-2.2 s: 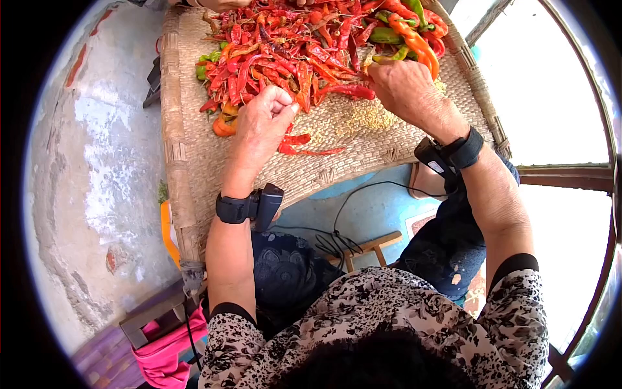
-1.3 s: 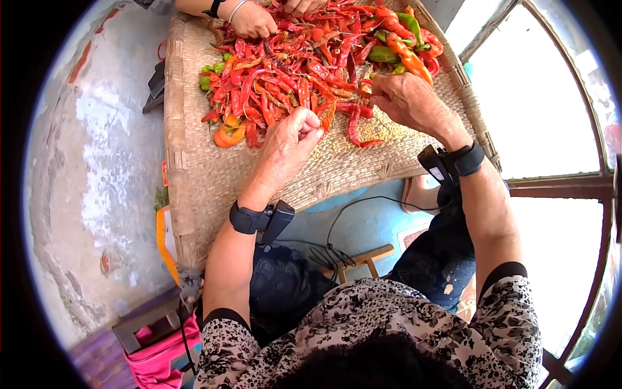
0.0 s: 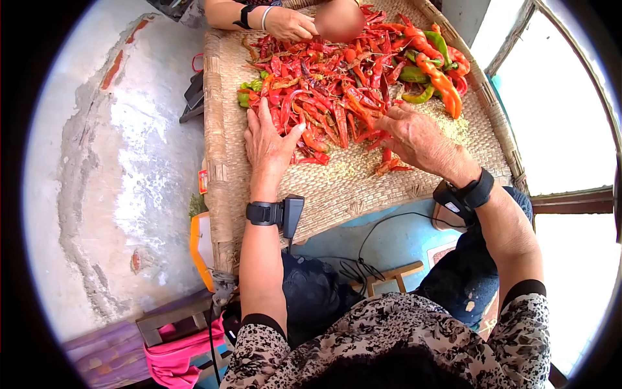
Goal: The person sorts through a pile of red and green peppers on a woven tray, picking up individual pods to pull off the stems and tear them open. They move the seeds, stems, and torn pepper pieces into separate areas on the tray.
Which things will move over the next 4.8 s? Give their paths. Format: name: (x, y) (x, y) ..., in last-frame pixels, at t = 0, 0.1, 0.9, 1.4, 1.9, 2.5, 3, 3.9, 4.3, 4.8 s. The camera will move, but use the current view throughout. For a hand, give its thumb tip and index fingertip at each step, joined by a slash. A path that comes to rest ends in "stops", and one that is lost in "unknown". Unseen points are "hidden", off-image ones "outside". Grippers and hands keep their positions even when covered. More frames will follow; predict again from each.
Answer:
left hand: (297, 121)/(264, 100) (302, 129)/(276, 102) (324, 156)/(337, 141) (321, 142)/(319, 124) (314, 150)/(312, 142) (331, 164)/(330, 152) (337, 163)/(338, 152) (335, 160)/(329, 156) (323, 151)/(318, 142) (331, 168)/(331, 163)
right hand: (388, 140)/(381, 123) (388, 143)/(382, 127) (384, 139)/(376, 126) (405, 111)/(405, 104) (368, 148)/(346, 138) (406, 114)/(402, 110) (354, 163)/(349, 141) (369, 77)/(372, 53) (311, 73)/(323, 54) (350, 139)/(338, 120)

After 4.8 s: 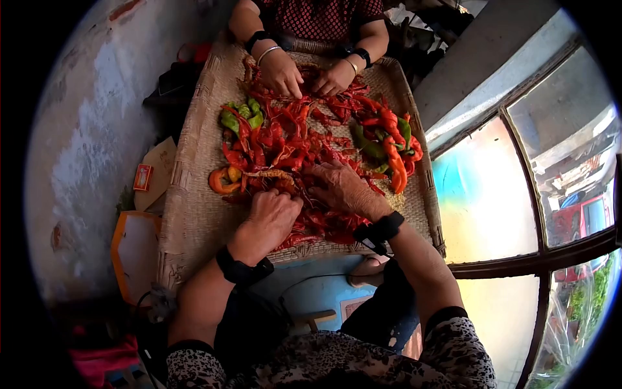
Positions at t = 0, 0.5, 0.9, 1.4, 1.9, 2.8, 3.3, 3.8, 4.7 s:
slender red pepper: hidden hidden hidden hidden hidden (306, 188) (326, 201) hidden hidden
left hand: (290, 209)/(289, 205) (291, 205)/(288, 200) (300, 215)/(301, 210) (307, 196)/(302, 192) (308, 199)/(324, 176) (314, 186)/(312, 183) (311, 201)/(310, 185) (309, 206)/(313, 193) (306, 176)/(305, 170)
right hand: (312, 189)/(307, 169) (328, 159)/(328, 135) (287, 187)/(273, 176) (357, 164)/(362, 147) (362, 147)/(375, 122) (385, 135)/(386, 123) (349, 215)/(347, 210) (357, 175)/(364, 167) (332, 204)/(328, 193)

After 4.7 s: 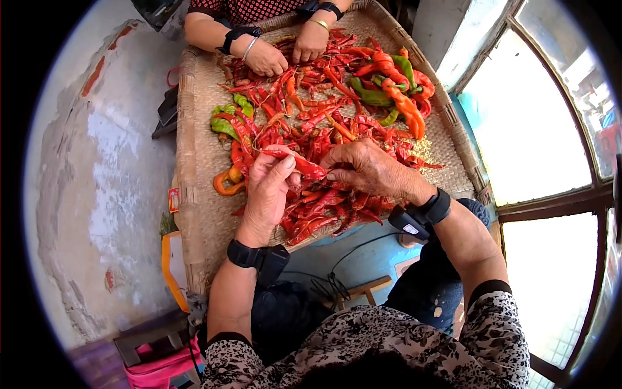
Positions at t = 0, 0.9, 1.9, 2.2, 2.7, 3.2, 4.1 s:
broad wrinkled red pepper: (301, 164) (282, 155) (288, 165) (292, 168) (286, 164) (295, 170) (297, 170)
smooth bright red pepper: hidden hidden (325, 114) (304, 62) (304, 62) hidden hidden
left hand: (288, 155)/(287, 148) (272, 144)/(276, 145) (283, 148)/(285, 148) (287, 148)/(287, 155) (279, 145)/(281, 153) (291, 152)/(293, 157) (293, 152)/(294, 162)
right hand: (330, 174)/(322, 163) (325, 124)/(321, 111) (351, 123)/(351, 120) (345, 122)/(341, 106) (348, 143)/(354, 133) (362, 83)/(361, 67) (360, 147)/(360, 146)

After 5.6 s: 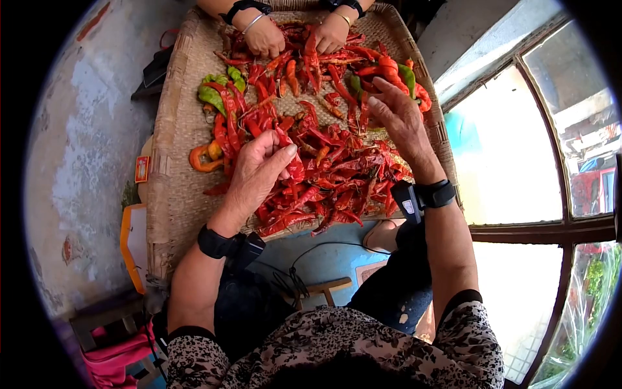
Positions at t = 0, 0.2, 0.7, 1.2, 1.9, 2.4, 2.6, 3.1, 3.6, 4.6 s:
left hand: (293, 143)/(288, 153) (294, 144)/(294, 149) (297, 145)/(291, 156) (296, 144)/(295, 150) (294, 146)/(293, 149) (291, 144)/(291, 146) (292, 145)/(291, 147) (297, 148)/(296, 150) (295, 149)/(294, 149) (299, 154)/(298, 156)
right hand: (370, 96)/(374, 79) (330, 144)/(326, 132) (352, 134)/(353, 137) (337, 142)/(327, 126) (348, 123)/(350, 128) (348, 140)/(346, 129) (357, 120)/(359, 108) (360, 97)/(366, 80) (344, 124)/(342, 108) (346, 126)/(343, 117)

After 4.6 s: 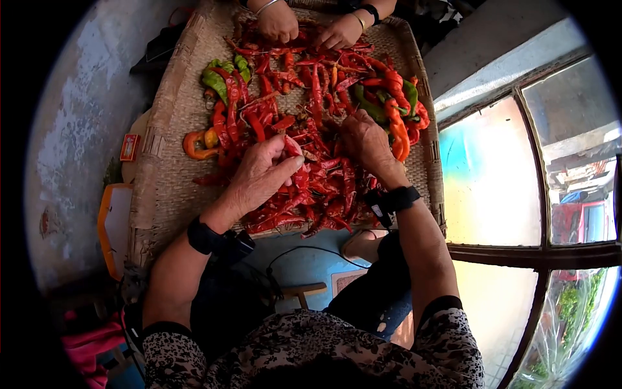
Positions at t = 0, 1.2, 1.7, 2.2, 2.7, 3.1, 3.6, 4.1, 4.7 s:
broad wrinkled red pepper: (298, 168) (301, 172) (304, 176) (302, 172) (316, 146) hidden hidden hidden hidden
left hand: (301, 155)/(299, 157) (305, 157)/(301, 159) (308, 163)/(304, 164) (307, 160)/(303, 161) (314, 127)/(312, 123) (321, 110)/(309, 98) (288, 145)/(304, 135) (256, 132)/(255, 112) (248, 110)/(253, 107)
right hand: (346, 133)/(344, 124) (364, 134)/(363, 129) (363, 141)/(364, 131) (370, 126)/(371, 113) (392, 128)/(394, 117) (398, 127)/(402, 114) (395, 131)/(398, 131) (384, 137)/(386, 131) (379, 139)/(383, 142)

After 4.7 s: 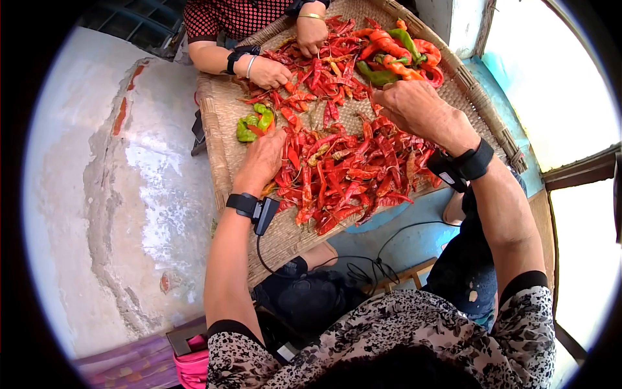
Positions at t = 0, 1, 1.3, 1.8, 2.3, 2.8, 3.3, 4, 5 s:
long red pepper: hidden hidden hidden (287, 118) (300, 77) (281, 58) (298, 66) (298, 66) hidden
left hand: (277, 142)/(280, 138) (302, 122)/(296, 119) (310, 130)/(305, 130) (298, 130)/(299, 123) (295, 94)/(301, 84) (275, 50)/(282, 45) (309, 120)/(304, 118) (313, 136)/(310, 127) (261, 88)/(261, 82)
right hand: (386, 103)/(392, 103) (385, 112)/(393, 109) (388, 124)/(391, 120) (386, 127)/(390, 125) (393, 128)/(393, 124) (392, 129)/(398, 126) (394, 129)/(398, 125) (392, 129)/(393, 127) (384, 134)/(393, 129)

